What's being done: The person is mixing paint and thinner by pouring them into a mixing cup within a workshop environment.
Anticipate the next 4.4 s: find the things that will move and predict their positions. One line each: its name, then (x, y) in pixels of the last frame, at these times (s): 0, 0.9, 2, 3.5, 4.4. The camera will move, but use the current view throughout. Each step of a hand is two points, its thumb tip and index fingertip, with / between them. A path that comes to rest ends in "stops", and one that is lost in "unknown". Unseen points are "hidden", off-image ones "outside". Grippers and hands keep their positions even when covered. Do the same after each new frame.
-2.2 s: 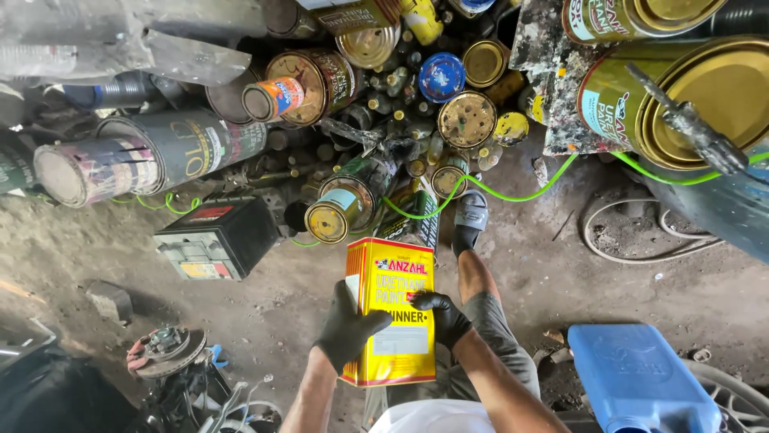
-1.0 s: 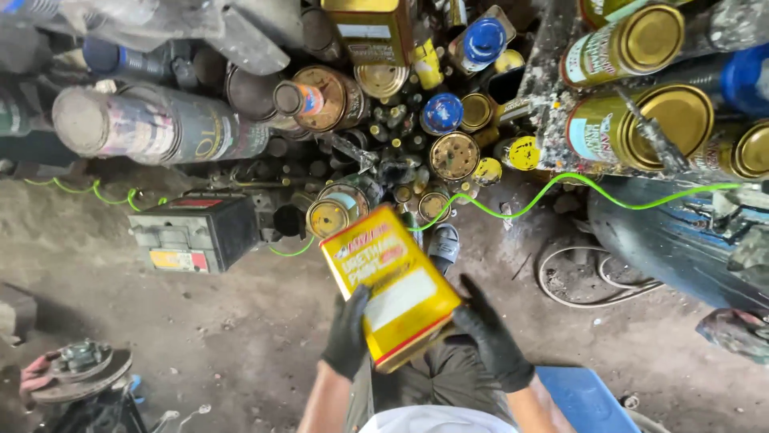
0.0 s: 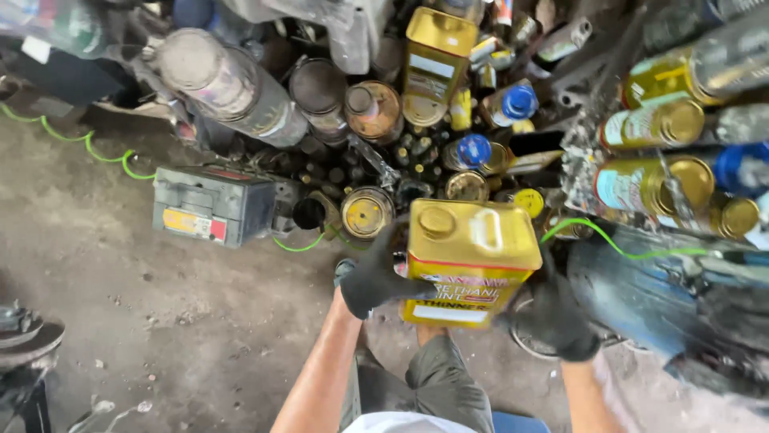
yellow rectangular thinner can: (466, 259) (481, 197) stops
left hand: (430, 291)/(421, 221) (391, 302)/(375, 272) (394, 292)/(385, 267) (412, 279)/(415, 266) (410, 276)/(407, 265)
right hand: (487, 322)/(524, 238) (487, 221)/(508, 177) (660, 212)/(679, 200) (420, 280)/(431, 269) (416, 277)/(433, 263)

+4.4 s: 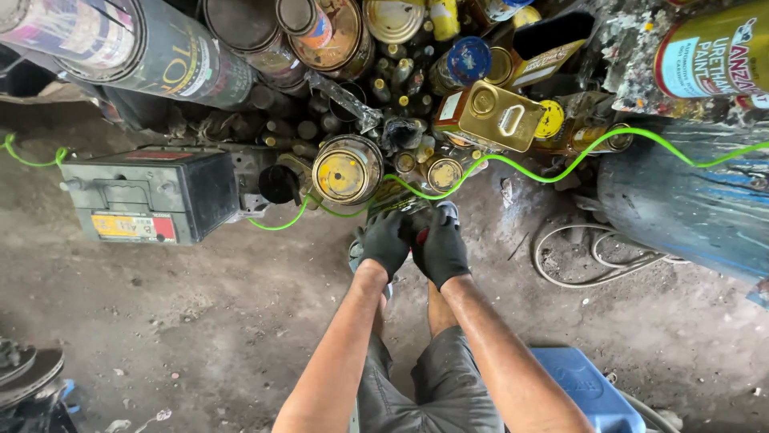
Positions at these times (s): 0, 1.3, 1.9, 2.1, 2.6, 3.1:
black urethane thinner can with red seal: (411, 221) (408, 238) (410, 225) (412, 229) (409, 229) (393, 238)
left hand: (411, 231)/(406, 218) (409, 226)/(401, 212) (413, 243)/(406, 204) (416, 240)/(403, 210) (407, 240)/(396, 202) (374, 289)/(363, 208)
right hand: (418, 231)/(436, 211) (416, 222)/(423, 218) (425, 238)/(431, 219) (425, 240)/(428, 223) (427, 247)/(428, 206) (449, 248)/(458, 210)

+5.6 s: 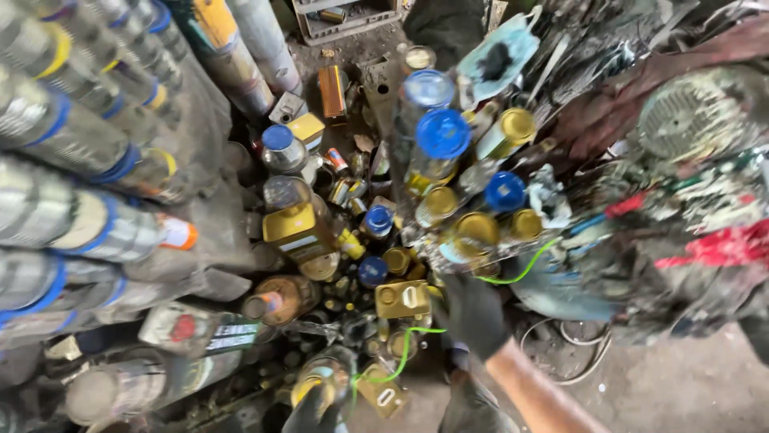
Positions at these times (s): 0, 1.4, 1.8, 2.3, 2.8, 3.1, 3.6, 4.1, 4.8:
round gold urethane paint can: (469, 239) (464, 218) (463, 217) (460, 218) (454, 231) (458, 227) (454, 231) (464, 223) (462, 229)
paint-crusted screwdriver: (476, 249) (495, 237) (478, 251) (483, 215) (482, 196) (480, 198) (476, 203) (477, 200) hidden
small paint-crusted bottle: (470, 180) (470, 180) (470, 180) (470, 180) (470, 180) (470, 180) (470, 180) (470, 180) (452, 175)
small dark bottle cap: hidden (487, 139) (487, 139) (487, 139) (487, 139) (487, 139) (487, 139) (487, 139) (512, 135)
left hand: (338, 429)/(333, 406) (474, 239)/(446, 200) (472, 240)/(450, 193) (471, 234)/(451, 196) (466, 245)/(459, 232) (474, 243)/(471, 237) (477, 245)/(472, 238) (483, 243)/(466, 205) (463, 238)/(457, 218)
right hand: (433, 301)/(443, 275) (505, 249)/(500, 244) (493, 269)/(485, 262) (499, 215)/(498, 205) (493, 201)/(485, 186) (491, 203)/(484, 190) (485, 203)/(481, 190) (485, 204)/(480, 189) (447, 183)/(454, 153)

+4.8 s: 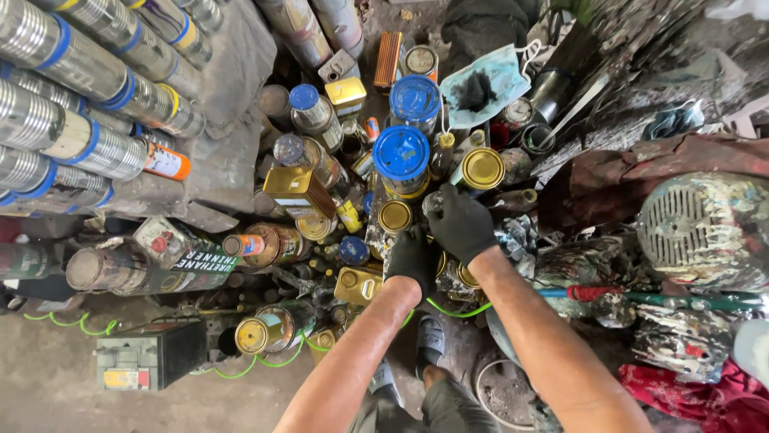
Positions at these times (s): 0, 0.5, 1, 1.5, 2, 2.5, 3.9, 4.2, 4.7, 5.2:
round gold urethane paint can: (433, 260) (436, 265) (443, 255) (444, 258) (449, 260) (427, 268) stops
round gold paint can lid with silver underside: (435, 257) (435, 257) (435, 257) (435, 257) (453, 261) (419, 229) (403, 169) stops
small paint-crusted bottle: (435, 206) (456, 221) (517, 296) (538, 332) (544, 340) (522, 351) (454, 346) (430, 350) (411, 307) (404, 301)
small dark bottle cap: (462, 211) (476, 220) (546, 297) (564, 337) (571, 347) (551, 356) (478, 347) (480, 342) (482, 334) (483, 325)
left hand: (430, 268)/(434, 246) (441, 249)/(442, 233) (432, 255)/(447, 230) (430, 280)/(447, 229) (439, 281)/(449, 231) (444, 256)/(406, 195) (460, 357)/(448, 309) (430, 363)/(437, 325) (422, 324)/(411, 302) (410, 320)/(395, 305)
right hand: (429, 212)/(444, 184) (456, 228)/(482, 199) (516, 299)/(541, 278) (534, 343)/(564, 320) (537, 350)/(572, 322) (525, 362)/(554, 333) (455, 346)/(476, 326) (442, 368)/(435, 333) (476, 343)/(472, 310) (479, 338)/(478, 300)

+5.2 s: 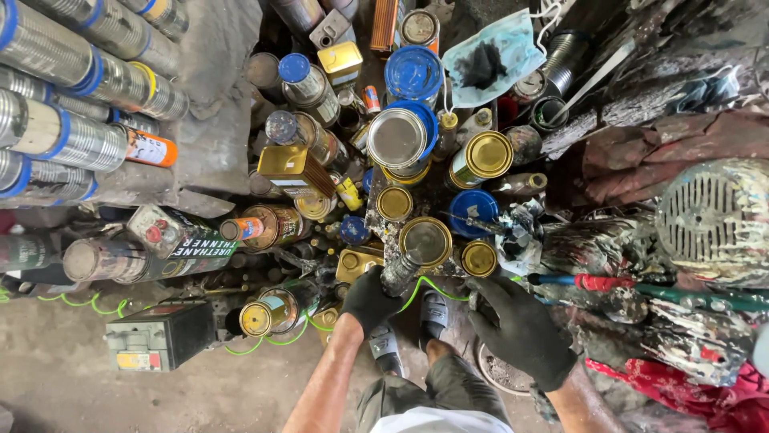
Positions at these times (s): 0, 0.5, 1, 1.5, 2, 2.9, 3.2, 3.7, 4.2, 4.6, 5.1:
round gold urethane paint can: (424, 243) (424, 243) (424, 243) (424, 243) (424, 243) (424, 243) (424, 243) (424, 243) (424, 243) (415, 256) (419, 247)
small paint-crusted bottle: (399, 274) (398, 276) (397, 275) (393, 275) (394, 272) (398, 272) (409, 298) (407, 335) (436, 310) (427, 220) (427, 201)
small dark bottle cap: (476, 301) (475, 292) (468, 292) (463, 292) (458, 295) (442, 277) hidden hidden hidden hidden hidden
left hand: (405, 293)/(390, 277) (401, 295)/(388, 276) (403, 299)/(386, 278) (398, 296)/(382, 278) (398, 291)/(377, 276) (403, 296)/(389, 282) (407, 317)/(399, 282) (395, 357)/(393, 324) (439, 334)/(426, 287) (422, 291)/(391, 238) (422, 277)/(392, 233)
right hand: (472, 313)/(473, 275) (470, 305)/(474, 268) (464, 305)/(467, 269) (456, 307)/(463, 268) (451, 306)/(456, 271) (430, 290)/(439, 258) (422, 306)/(421, 270) (405, 352)/(417, 323) (422, 342)/(435, 292) (430, 241)/(444, 211) (423, 206)/(424, 181)

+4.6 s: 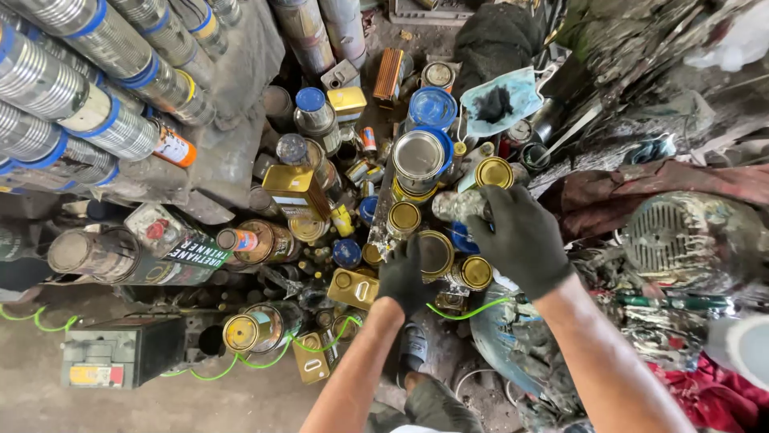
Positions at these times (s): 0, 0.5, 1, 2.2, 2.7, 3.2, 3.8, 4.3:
round gold urethane paint can: (430, 255) (429, 252) (424, 254) (412, 286) (405, 285) (384, 258) (410, 304) (418, 290)
small paint-crusted bottle: (459, 206) (443, 205) (450, 203) stops
left hand: (439, 286)/(412, 234) (436, 276)/(408, 233) (416, 280)/(405, 245) (360, 349)/(354, 330) (389, 351)/(365, 281) (378, 341)/(351, 262) (406, 360)/(383, 316) (343, 331)/(336, 307)
right hand: (469, 217)/(483, 190) (443, 205)/(445, 182) (425, 266)/(433, 222) (395, 329)/(409, 275) (400, 409)/(451, 324) (436, 394)/(469, 332) (409, 366)/(436, 291) (425, 333)/(452, 263)

